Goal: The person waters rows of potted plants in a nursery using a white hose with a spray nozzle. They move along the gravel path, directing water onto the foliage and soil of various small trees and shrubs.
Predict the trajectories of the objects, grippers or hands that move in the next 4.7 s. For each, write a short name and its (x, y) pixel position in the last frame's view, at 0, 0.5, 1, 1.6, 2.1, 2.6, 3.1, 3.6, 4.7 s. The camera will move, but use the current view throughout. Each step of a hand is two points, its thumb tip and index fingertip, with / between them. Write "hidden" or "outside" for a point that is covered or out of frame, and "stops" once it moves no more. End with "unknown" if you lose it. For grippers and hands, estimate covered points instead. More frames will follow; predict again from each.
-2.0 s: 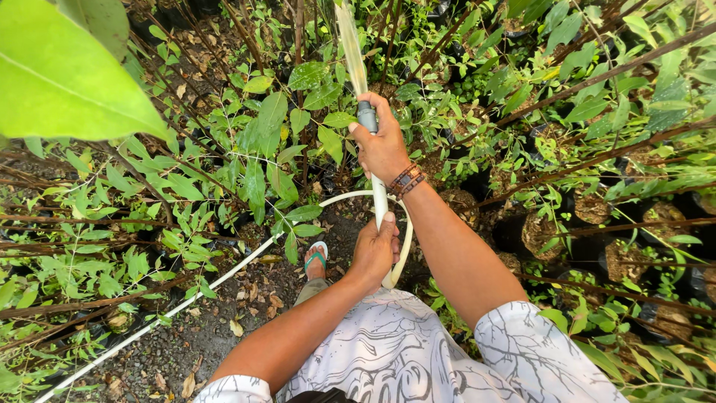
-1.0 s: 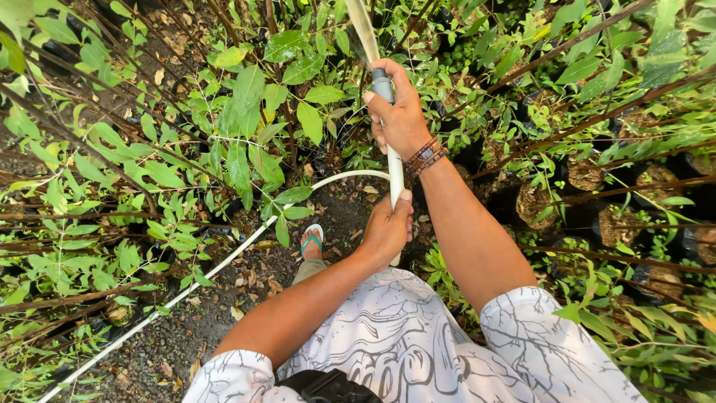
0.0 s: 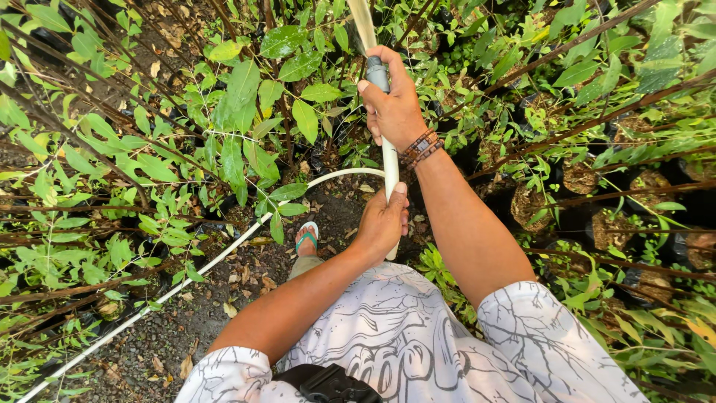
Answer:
white hose with gray spray nozzle: (390, 165) (391, 165) (390, 164) (390, 164) (390, 164) (388, 166) (387, 168) (391, 164) (424, 162)
left hand: (401, 185)/(404, 205) (402, 186)/(406, 205) (401, 185)/(405, 204) (401, 185)/(405, 203) (401, 185)/(404, 205) (397, 186)/(402, 207) (397, 187)/(403, 208) (400, 184)/(406, 204) (431, 183)/(429, 203)
right hand: (360, 86)/(368, 54) (361, 86)/(368, 54) (360, 86)/(366, 54) (360, 86)/(366, 54) (360, 87)/(367, 54) (360, 88)/(367, 58) (360, 92)/(366, 60) (361, 87)/(368, 57) (411, 81)/(423, 50)

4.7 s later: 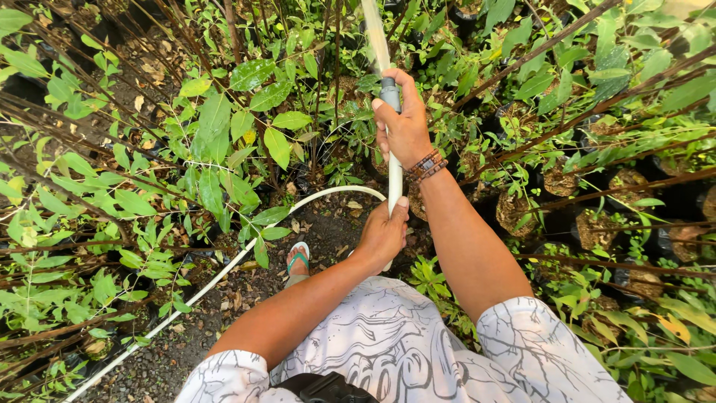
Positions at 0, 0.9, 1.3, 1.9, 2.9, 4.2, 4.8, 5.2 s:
right hand: (375, 105)/(383, 76) (371, 103)/(379, 74) (368, 102)/(375, 73) (365, 100)/(373, 73) (363, 101)/(372, 73) (364, 102)/(372, 73) (364, 104)/(372, 74) (383, 97)/(395, 68)

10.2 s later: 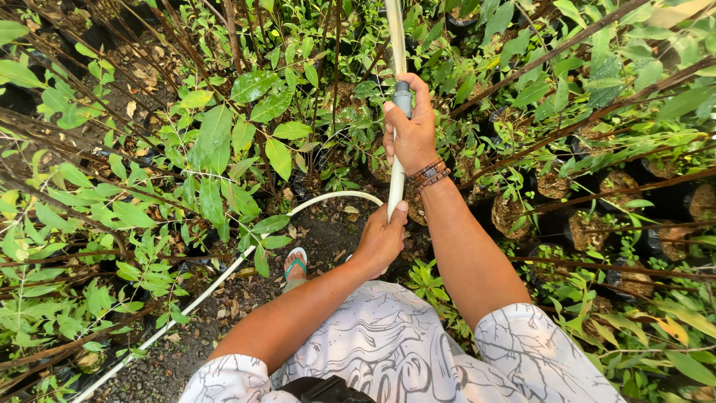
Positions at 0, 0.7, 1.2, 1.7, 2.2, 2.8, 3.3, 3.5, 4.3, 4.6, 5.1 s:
white hose with gray spray nozzle: (397, 184) (396, 183) (392, 184) (361, 185) (341, 180) (333, 179) stops
left hand: (403, 203)/(405, 221) (403, 204)/(404, 221) (400, 204)/(401, 222) (364, 203)/(368, 223) (346, 197)/(349, 219) (338, 195)/(342, 216) (339, 197)/(343, 218) stops
right hand: (387, 105)/(398, 78) (386, 105)/(398, 78) (383, 106)/(395, 80) (356, 104)/(373, 78) (335, 98)/(352, 69) (329, 95)/(346, 66) stops

